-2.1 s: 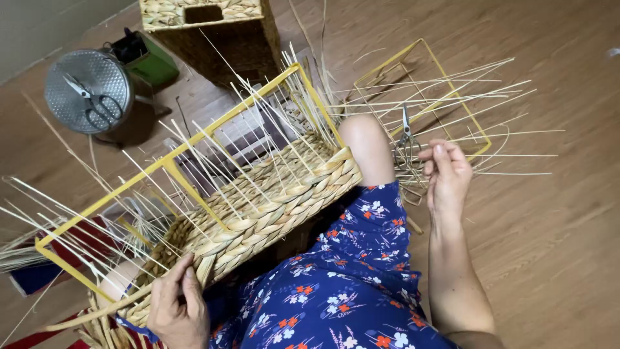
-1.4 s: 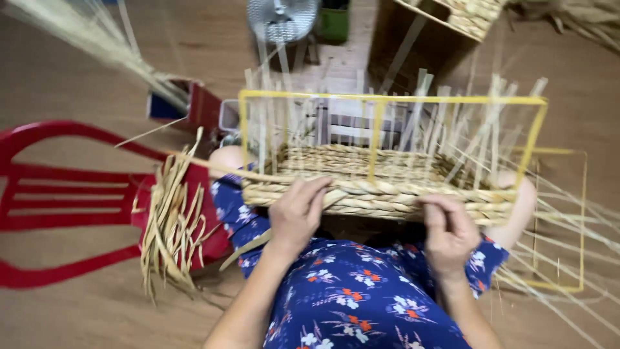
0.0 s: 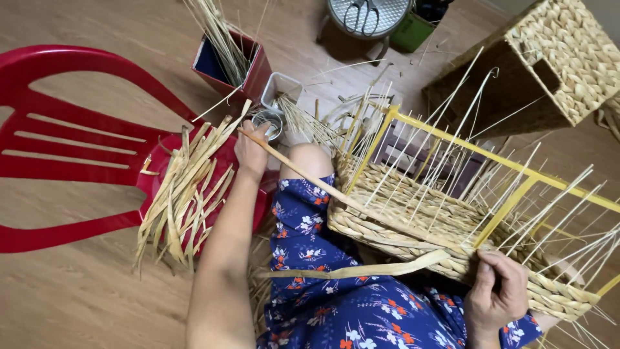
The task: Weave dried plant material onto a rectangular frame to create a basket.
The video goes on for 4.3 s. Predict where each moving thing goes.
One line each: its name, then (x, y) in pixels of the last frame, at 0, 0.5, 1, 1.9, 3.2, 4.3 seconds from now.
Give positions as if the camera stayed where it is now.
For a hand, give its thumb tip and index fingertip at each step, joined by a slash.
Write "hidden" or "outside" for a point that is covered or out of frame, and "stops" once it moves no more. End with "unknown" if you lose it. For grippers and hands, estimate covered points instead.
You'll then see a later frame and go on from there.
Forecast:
partly woven basket on yellow frame: (465, 218) (471, 219) (478, 229) outside (494, 236) (496, 228)
dried strand with reddish tip: (329, 191) (335, 187) (334, 186) (356, 202) stops
flat pale dried strand: (354, 271) (356, 268) (357, 267) (330, 301) (430, 268) (457, 271)
thin pale reed stick: hidden hidden (226, 100) (371, 311) outside (514, 165)
left hand: (265, 137)/(269, 125) (267, 130)/(266, 130) (215, 118)/(219, 105) (333, 288)/(357, 280) (418, 274)/(412, 249) (440, 295)/(449, 230)
right hand: (486, 257)/(486, 258) (486, 257)/(485, 256) (485, 258)/(484, 257) (345, 307)/(340, 245) (571, 215)/(571, 208) (474, 195)/(466, 189)

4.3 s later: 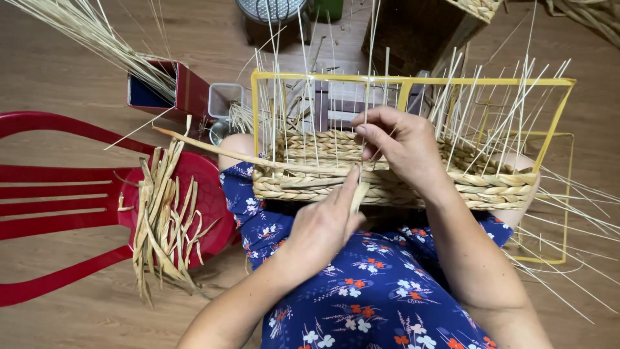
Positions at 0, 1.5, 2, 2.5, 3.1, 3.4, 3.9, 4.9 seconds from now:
partly woven basket on yellow frame: (397, 150) (400, 157) (396, 162) (388, 163) (395, 148) (396, 146) (383, 152) (393, 157)
dried strand with reddish tip: (252, 159) (217, 204) (289, 218) (275, 227) (262, 217) (257, 213) (244, 218) (227, 230)
flat pale dried strand: (358, 197) (222, 185) (298, 194) (262, 213) (266, 202) (266, 197) (255, 197) (246, 205)
thin pale reed stick: (368, 87) (390, 99) hidden hidden hidden hidden hidden hidden
thin pale reed stick: hidden hidden hidden hidden hidden hidden (46, 166) (475, 76)
left hand: (367, 226)/(354, 167) (330, 174)/(329, 149) (287, 198)/(275, 193) (269, 202)/(253, 189) (205, 152)/(205, 141) (213, 135)/(214, 131) outside (333, 213)/(315, 194)
right hand: (362, 128)/(356, 126) (347, 177)/(334, 164) (346, 174)/(349, 172) (350, 171)/(353, 170) (363, 166)/(364, 161) (360, 166)/(361, 160) (355, 174)/(355, 155) (441, 98)/(430, 96)

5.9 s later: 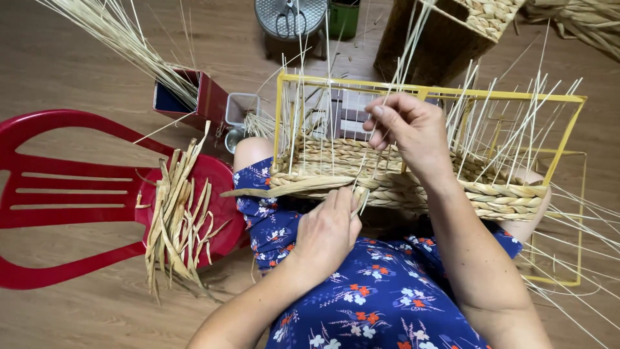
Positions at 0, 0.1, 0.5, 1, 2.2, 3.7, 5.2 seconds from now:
partly woven basket on yellow frame: (412, 155) (414, 155) (417, 154) (415, 151) (414, 157) (420, 158) (391, 143)
dried strand with reddish tip: hidden hidden hidden (235, 220) (252, 129) (234, 211) (265, 211)
flat pale dried strand: (286, 188) (287, 186) (289, 186) (249, 196) (251, 220) (299, 75) (268, 181)
thin pale reed stick: (392, 87) (383, 82) (364, 88) (354, 95) hidden hidden hidden
left hand: (357, 215)/(349, 204) (370, 220)/(351, 205) (356, 210)/(343, 201) (334, 183)/(336, 166) (328, 177)/(320, 142) (315, 143)/(318, 147) (222, 138)/(220, 132)
right hand: (379, 105)/(370, 108) (373, 113)/(365, 113) (356, 132)/(349, 134) (385, 134)/(379, 127) (336, 174)/(328, 161) (345, 161)/(344, 154) (376, 170)/(368, 160)

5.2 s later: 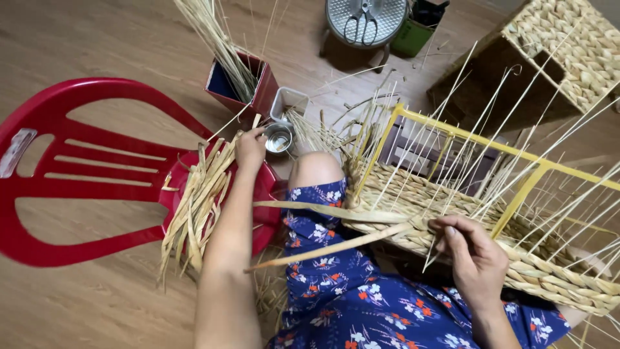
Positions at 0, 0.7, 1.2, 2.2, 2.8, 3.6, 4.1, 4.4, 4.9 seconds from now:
partly woven basket on yellow frame: (484, 213) (485, 206) (504, 236) (505, 241) (504, 242) (518, 251) (505, 241) (509, 245) (492, 232)
dried strand with reddish tip: (329, 249) (324, 246) (328, 257) (301, 268) (291, 244) (275, 209) (405, 123) (302, 155) (272, 217)
flat pale dried strand: (329, 210) (327, 216) (333, 221) (319, 220) (323, 222) (299, 231) (284, 236) (278, 303) (351, 241)
thin pale reed stick: hidden (258, 60) (318, 138) (509, 173) (435, 132) hidden hidden hidden hidden
left hand: (266, 136)/(265, 129) (267, 129)/(264, 124) (263, 323)/(266, 313) (388, 252)/(381, 240) (396, 254)/(389, 238) (392, 250)/(389, 241) (391, 211)/(388, 203) (399, 243)/(400, 219) (352, 251)/(350, 215)
right hand: (450, 231)/(443, 218) (446, 231)/(439, 220) (426, 263)/(410, 243) (489, 191)/(479, 188) (408, 193)/(402, 192) (384, 228)/(390, 222) (402, 216)/(397, 208) (385, 221)/(383, 210) (383, 216)/(382, 207)

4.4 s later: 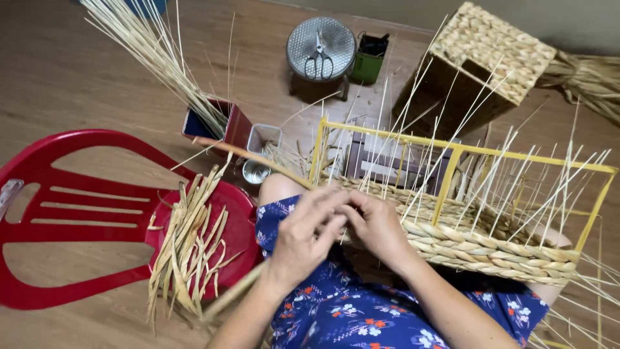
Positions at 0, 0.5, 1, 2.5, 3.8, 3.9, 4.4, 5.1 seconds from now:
partly woven basket on yellow frame: (446, 208) (435, 203) (440, 201) (436, 198) stops
dried strand with reddish tip: (257, 158) (241, 220) hidden hidden (259, 194) (260, 185) (253, 175) (253, 176)
flat pale dried strand: (242, 286) (313, 231) (243, 165) (216, 190) (289, 205) (277, 206) (237, 198) (246, 143)
left hand: (343, 217)/(340, 196) (309, 235)/(302, 202) (304, 210)/(295, 199) (290, 204)/(286, 192) (252, 195)/(249, 181) (246, 204)/(245, 197) (301, 206)/(294, 194) (296, 184)/(295, 178)
right hand: (343, 209)/(341, 200) (339, 204)/(338, 197) (329, 204)/(332, 200) (311, 208)/(309, 198) (323, 182)/(313, 166) (314, 179)/(301, 164) (293, 183)/(300, 175) (285, 193)/(285, 186)

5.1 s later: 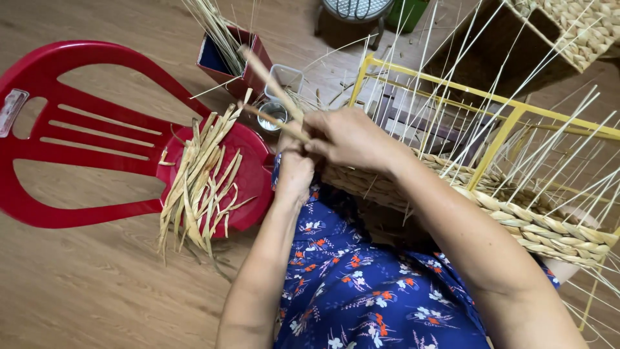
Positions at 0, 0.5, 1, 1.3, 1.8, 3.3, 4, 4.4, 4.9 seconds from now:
dried strand with reddish tip: (276, 123) (276, 157) (274, 150) (303, 174) hidden (381, 191) (383, 206) (378, 197) (396, 158)
flat pale dried strand: (271, 85) (357, 85) (384, 155) (386, 209) (354, 221) (405, 161) (399, 175) (387, 175) (391, 188)
left hand: (320, 138)/(320, 132) (335, 149)/(344, 145) (332, 158)/(335, 152) (321, 174)/(327, 141) (331, 163)/(340, 156) (364, 163)/(364, 161) (366, 160)/(374, 158) (347, 142)/(348, 132) (369, 168)/(370, 164)
right hand: (311, 146)/(311, 138) (352, 139)/(355, 108) (361, 156)/(374, 147) (363, 202)/(362, 188) (372, 182)/(363, 171) (406, 171)/(393, 151) (407, 188)/(414, 165) (413, 205)/(402, 184) (425, 173)/(414, 154)

